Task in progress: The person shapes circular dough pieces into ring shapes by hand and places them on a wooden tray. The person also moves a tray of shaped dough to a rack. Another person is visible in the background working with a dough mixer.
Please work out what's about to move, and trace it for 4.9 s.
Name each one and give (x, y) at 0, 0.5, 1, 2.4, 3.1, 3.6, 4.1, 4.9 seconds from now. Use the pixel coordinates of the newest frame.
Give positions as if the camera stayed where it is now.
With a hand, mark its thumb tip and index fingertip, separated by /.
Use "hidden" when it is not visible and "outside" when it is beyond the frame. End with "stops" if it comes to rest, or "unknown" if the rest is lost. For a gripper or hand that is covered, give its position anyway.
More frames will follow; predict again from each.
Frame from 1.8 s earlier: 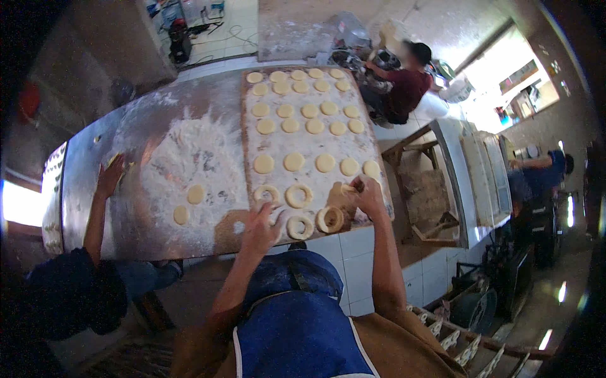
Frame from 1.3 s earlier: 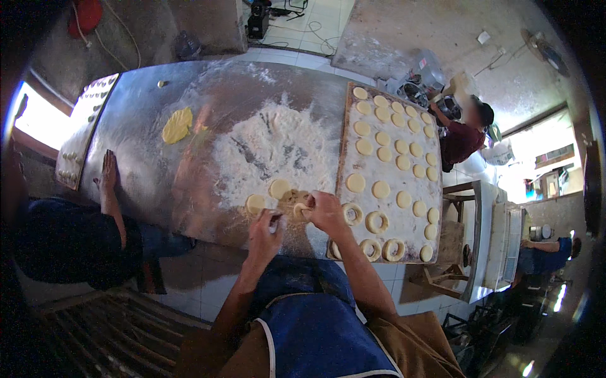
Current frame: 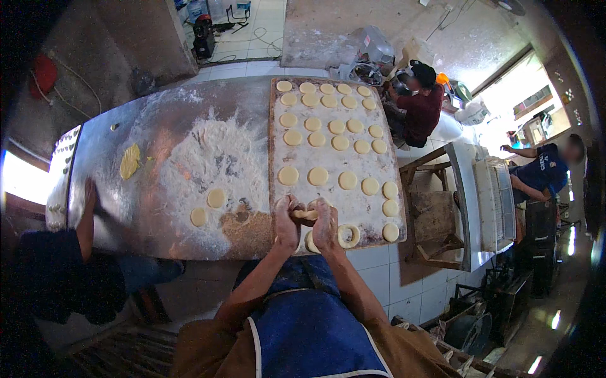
round dough piece: (305, 215) (327, 221) (343, 221) (344, 207) stops
round dough piece: (390, 232) (390, 232) (390, 232) (228, 207) (255, 211) (307, 214) (354, 235) (374, 231)
left hand: (286, 200)/(298, 207) (306, 207)/(318, 212) (326, 200)/(332, 208) (222, 215)/(221, 211) (245, 210)/(246, 199) (293, 193)/(303, 200) (352, 224)/(349, 225) (310, 230)/(315, 210)
right hand: (322, 196)/(306, 210) (339, 205)/(327, 222) (357, 214)/(351, 222) (235, 212)/(245, 202) (279, 186)/(265, 210) (319, 197)/(303, 211) (357, 228)/(351, 237) (385, 232)/(395, 219)

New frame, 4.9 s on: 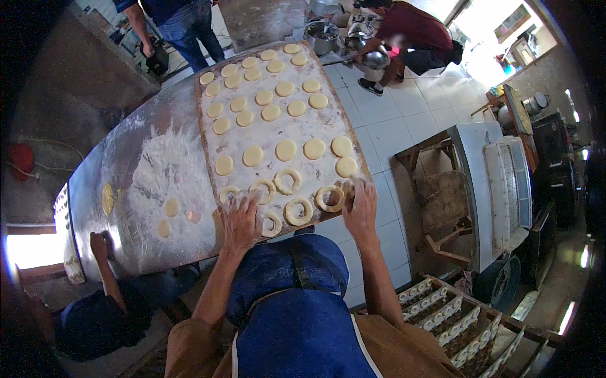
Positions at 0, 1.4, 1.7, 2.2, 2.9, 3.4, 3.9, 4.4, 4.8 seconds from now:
round dough piece: (347, 167) (184, 205) (188, 203) (219, 200) (297, 199) (344, 199) (361, 191) stops
round dough piece: (342, 146) (342, 146) (342, 146) (342, 146) (342, 146) (342, 146) (342, 146) (338, 148) (257, 187)
round dough piece: (314, 148) (314, 148) (314, 148) (314, 148) (314, 148) (314, 148) (314, 148) (308, 145) (217, 199)
left hand: (258, 215)/(257, 193) (177, 216)/(178, 212) (185, 206)/(191, 202) (209, 200)/(206, 190) (281, 177)/(287, 185) (340, 188)/(336, 192) (353, 180)/(347, 169) (318, 148)/(315, 142) (228, 199)/(217, 187)
right hand: (347, 196)/(355, 179) (195, 205)/(197, 198) (194, 208)/(194, 191) (232, 175)/(224, 192) (301, 179)/(294, 198) (353, 188)/(339, 202) (372, 202)/(388, 191) (339, 147)/(343, 145) (262, 189)/(260, 179)

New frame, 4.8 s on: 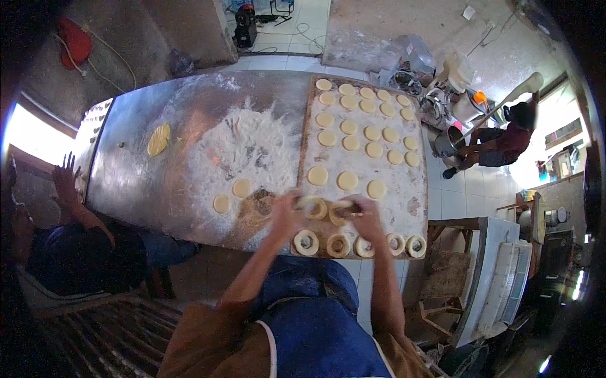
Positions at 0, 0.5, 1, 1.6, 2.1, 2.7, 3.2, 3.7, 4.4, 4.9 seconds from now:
round dough piece: (345, 210) (259, 212) (254, 207) (279, 211) (334, 211) (366, 217) (384, 227) (400, 214) (396, 214) (393, 214)
round dough piece: (301, 203) (226, 208) stops
round dough piece: (377, 190) (377, 190) (377, 190) (377, 190) (377, 190) (377, 190) (377, 190) (377, 190) (380, 190) (252, 202)
round dough piece: (347, 180) (347, 180) (347, 180) (347, 180) (347, 180) (347, 180) (347, 180) (347, 180) (340, 180) (220, 187)
left hand: (310, 208)/(303, 192) (254, 218)/(250, 210) (254, 210)/(255, 203) (268, 210)/(269, 201) (324, 195)/(329, 205) (362, 204)/(360, 208) (377, 208)/(378, 212) (389, 202)/(385, 195) (337, 188)/(335, 178) (227, 191)/(214, 182)
right hand: (345, 213)/(346, 203) (269, 218)/(274, 210) (257, 215)/(273, 189) (303, 194)/(291, 206) (342, 199)/(334, 219) (374, 213)/(368, 222) (393, 221)/(381, 228) (400, 222)/(408, 213) (377, 190)/(380, 189) (259, 208)/(261, 195)

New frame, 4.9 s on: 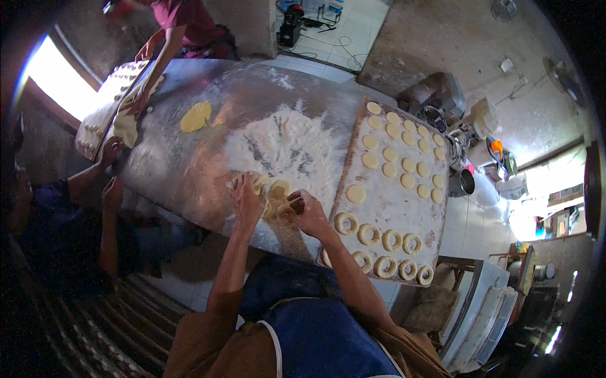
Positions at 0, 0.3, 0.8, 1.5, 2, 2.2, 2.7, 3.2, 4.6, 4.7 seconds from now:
round dough piece: (289, 205) (290, 207) (290, 206) (329, 214) (372, 229) (382, 231) (411, 244) (436, 252) (431, 250) (431, 250)
round dough piece: (356, 194) (356, 194) (356, 194) (356, 194) (356, 194) (356, 194) (356, 194) (356, 194) (307, 195) (302, 187)
left hand: (264, 188)/(252, 176) (283, 211)/(280, 204) (284, 204)/(281, 192) (320, 200)/(322, 205) (370, 216)/(367, 223) (377, 211)/(378, 223) (406, 219)/(405, 231) (431, 237)/(424, 238) (299, 199)/(297, 193) (283, 196)/(279, 188)
right hand: (293, 212)/(297, 200) (296, 214)/(301, 207) (292, 216)/(300, 196) (341, 202)/(328, 212) (379, 218)/(363, 225) (388, 225)/(377, 233) (425, 238)/(408, 244) (437, 256)/(435, 254) (310, 199)/(312, 193) (306, 190)/(311, 182)

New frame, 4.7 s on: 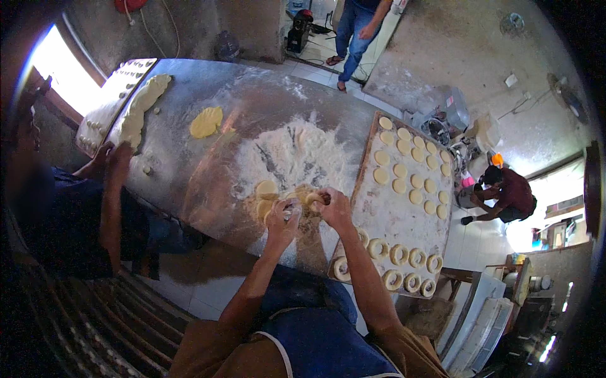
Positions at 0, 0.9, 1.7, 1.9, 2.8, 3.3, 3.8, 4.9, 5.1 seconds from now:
round dough piece: (314, 200) (316, 215) (356, 218) (367, 223) (370, 211) stops
round dough piece: (295, 201) (295, 201) (295, 201) (295, 201) (295, 201) (284, 202) (307, 205) (317, 219) (327, 219)
left hand: (297, 209)/(293, 201) (310, 218)/(314, 201) (345, 201)/(348, 209) (359, 209)/(362, 213) (352, 195)/(345, 188) (295, 199)/(287, 192) (301, 208)/(299, 203) (306, 205)/(310, 214) (317, 200)/(324, 210)
right hand: (318, 203)/(323, 196) (325, 208)/(323, 198) (369, 207)/(350, 221) (376, 212)/(359, 226) (375, 218)/(386, 204) (370, 215)/(379, 205) (308, 211)/(311, 201) (335, 206)/(314, 221) (343, 209)/(326, 220)

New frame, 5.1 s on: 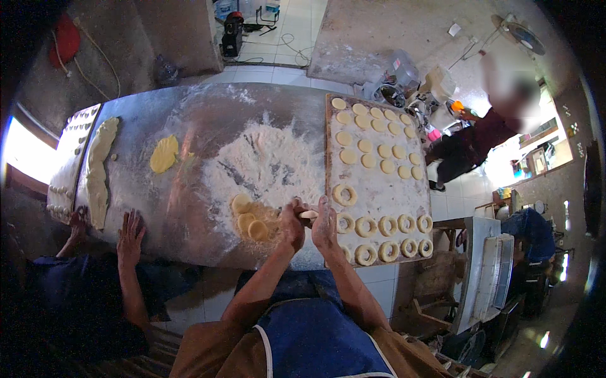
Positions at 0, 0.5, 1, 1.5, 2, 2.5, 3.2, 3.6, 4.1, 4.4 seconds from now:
round dough piece: (258, 231) (258, 231) (258, 231) (258, 231) (245, 223) (267, 221) (277, 228) (302, 215) (341, 209) (362, 214)
round dough piece: (308, 215) (340, 216) (379, 214) (367, 199) stops
left hand: (293, 198)/(303, 206) (321, 197)/(328, 202) (365, 198)/(366, 205) (354, 194)/(346, 184) (255, 212)/(249, 209) (264, 225)/(259, 218) (272, 225)/(270, 211) (295, 205)/(294, 204) (327, 195)/(334, 202) (351, 201)/(351, 203)
right hand: (320, 200)/(307, 215) (346, 207)/(339, 219) (368, 213)/(366, 210) (372, 212)/(378, 199) (370, 209)/(374, 197) (284, 229)/(284, 217) (288, 217)/(283, 207) (313, 192)/(299, 213) (350, 194)/(337, 213) (366, 202)/(353, 211)

